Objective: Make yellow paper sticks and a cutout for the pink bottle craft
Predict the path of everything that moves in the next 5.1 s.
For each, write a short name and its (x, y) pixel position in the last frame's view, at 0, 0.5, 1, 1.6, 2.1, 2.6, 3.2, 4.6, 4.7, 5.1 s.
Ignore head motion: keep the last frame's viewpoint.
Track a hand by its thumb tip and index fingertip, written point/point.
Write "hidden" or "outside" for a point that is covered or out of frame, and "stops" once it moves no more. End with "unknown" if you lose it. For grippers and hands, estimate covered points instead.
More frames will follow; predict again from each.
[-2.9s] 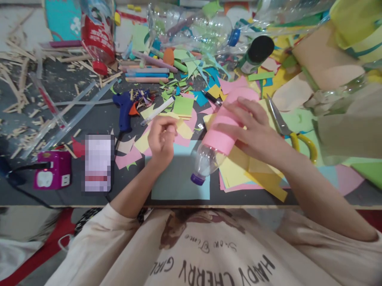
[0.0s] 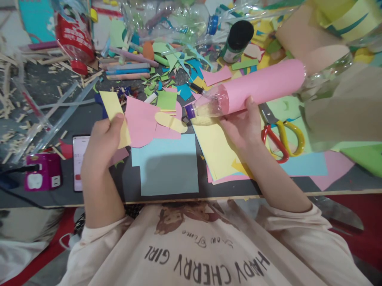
plastic bottle wrapped in pink paper: (251, 91) (254, 88) (246, 93) (239, 97) (237, 96) (237, 96) (238, 100) (233, 101) (232, 102) (229, 103)
yellow paper strip: hidden (166, 120) (168, 117) (176, 123) (179, 125) (176, 131) (172, 118) (172, 121) (172, 121) (169, 125)
right hand: (244, 100)/(225, 94) (242, 103)/(226, 92) (240, 103)/(234, 103) (235, 106)/(230, 108) (234, 104)/(226, 106) (238, 101)/(229, 104) (229, 110)/(228, 107) (232, 108)/(224, 107) (230, 108)/(221, 107) (227, 110)/(219, 112)

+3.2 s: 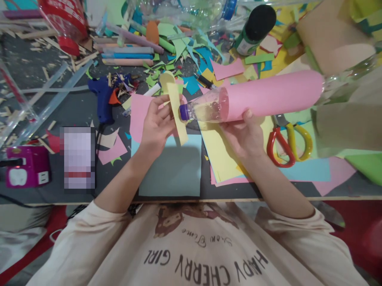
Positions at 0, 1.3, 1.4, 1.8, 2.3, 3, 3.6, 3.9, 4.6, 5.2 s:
plastic bottle wrapped in pink paper: (255, 98) (248, 99) (247, 100) (244, 101) (238, 106) (224, 122) (227, 123) stops
yellow paper strip: (177, 114) (177, 117) (177, 117) (173, 121) (170, 123) (171, 125) (169, 129) stops
left hand: (181, 119)/(174, 98) (188, 128)/(183, 111) (190, 129)/(184, 114) (190, 135)/(183, 107) (189, 137)/(181, 111) (187, 138)/(186, 117) (188, 141)/(186, 119) stops
right hand: (246, 109)/(240, 105) (248, 108)/(236, 106) (245, 107)/(232, 105) (242, 109)/(229, 111) (235, 111)/(218, 111) (196, 141)/(188, 100) (191, 136)/(188, 117) (189, 137)/(187, 118) (189, 140)/(189, 117) (186, 136)/(190, 119)

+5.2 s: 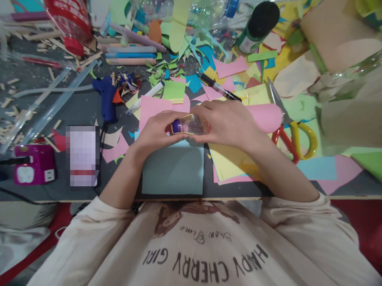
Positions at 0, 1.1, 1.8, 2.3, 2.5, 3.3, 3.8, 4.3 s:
yellow paper strip: (172, 127) (172, 126) (172, 126) (172, 124) (174, 120) (174, 124) (175, 119) (175, 119)
left hand: (191, 139)/(190, 119) (191, 135)/(187, 118) (192, 137)/(188, 120) (171, 110)/(175, 106) (174, 109)/(173, 112) (179, 113)/(174, 118) (178, 111)/(170, 117) (183, 113)/(172, 120)
right hand: (189, 134)/(193, 117) (189, 134)/(188, 111) (188, 135)/(188, 115) (188, 132)/(191, 114) (188, 131)/(193, 111) (188, 133)/(191, 115) (188, 129)/(193, 109) (192, 128)/(195, 107)

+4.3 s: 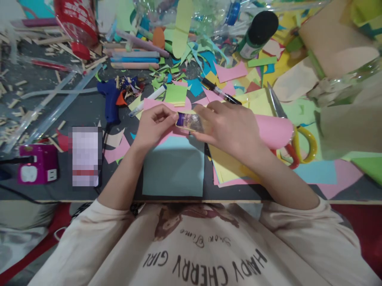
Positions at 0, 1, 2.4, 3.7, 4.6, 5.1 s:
left hand: (184, 115)/(173, 122) (178, 117)/(174, 112) (183, 116)/(176, 116) (185, 118)/(176, 114) (181, 123)/(179, 125) (179, 122)/(180, 125)

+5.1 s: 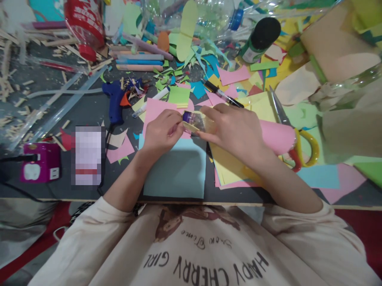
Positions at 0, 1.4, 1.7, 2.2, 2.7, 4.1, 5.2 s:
plastic bottle wrapped in pink paper: (241, 129) (236, 128) (235, 129) (233, 130) (233, 129) (235, 126) (242, 125)
yellow paper strip: (183, 120) (178, 125) (177, 126) (176, 126) (176, 126) (178, 123) (182, 119)
left hand: (182, 124)/(183, 126) (195, 139)/(191, 119) (195, 143)/(191, 121) (195, 143)/(190, 122) (193, 143)/(190, 121) (177, 115)/(179, 116) (182, 125)/(179, 124)
right hand: (194, 132)/(201, 111) (194, 137)/(198, 119) (193, 141)/(196, 114) (193, 139)/(194, 119) (193, 138)/(193, 118) (195, 135)/(195, 113) (196, 131)/(202, 109)

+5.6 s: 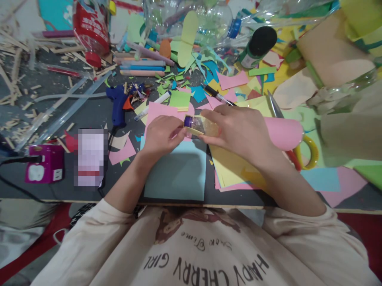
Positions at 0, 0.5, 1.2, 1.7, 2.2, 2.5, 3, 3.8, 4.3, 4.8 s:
plastic bottle wrapped in pink paper: (244, 129) (243, 130) (240, 129) (240, 130) (242, 129) (243, 130) (244, 129) (245, 130) (243, 129) (238, 133)
yellow paper strip: (184, 125) (183, 124) (184, 121) (183, 123) (184, 120) (182, 124) (182, 124) (181, 126) (180, 127) (175, 131)
left hand: (187, 131)/(182, 132) (184, 128)/(178, 137) (184, 127)/(182, 133) (182, 128)/(176, 138) (177, 124)/(181, 126) (184, 117)/(178, 123) (189, 116)/(179, 125) (187, 122)/(188, 118) (185, 120)/(187, 119) (170, 110)/(182, 111)
right hand: (199, 134)/(203, 116) (199, 135)/(202, 117) (195, 130)/(204, 112) (193, 133)/(205, 115) (197, 130)/(205, 112) (199, 135)/(203, 116) (200, 135)/(202, 115) (201, 130)/(197, 114) (202, 131)/(197, 117) (196, 135)/(194, 120)

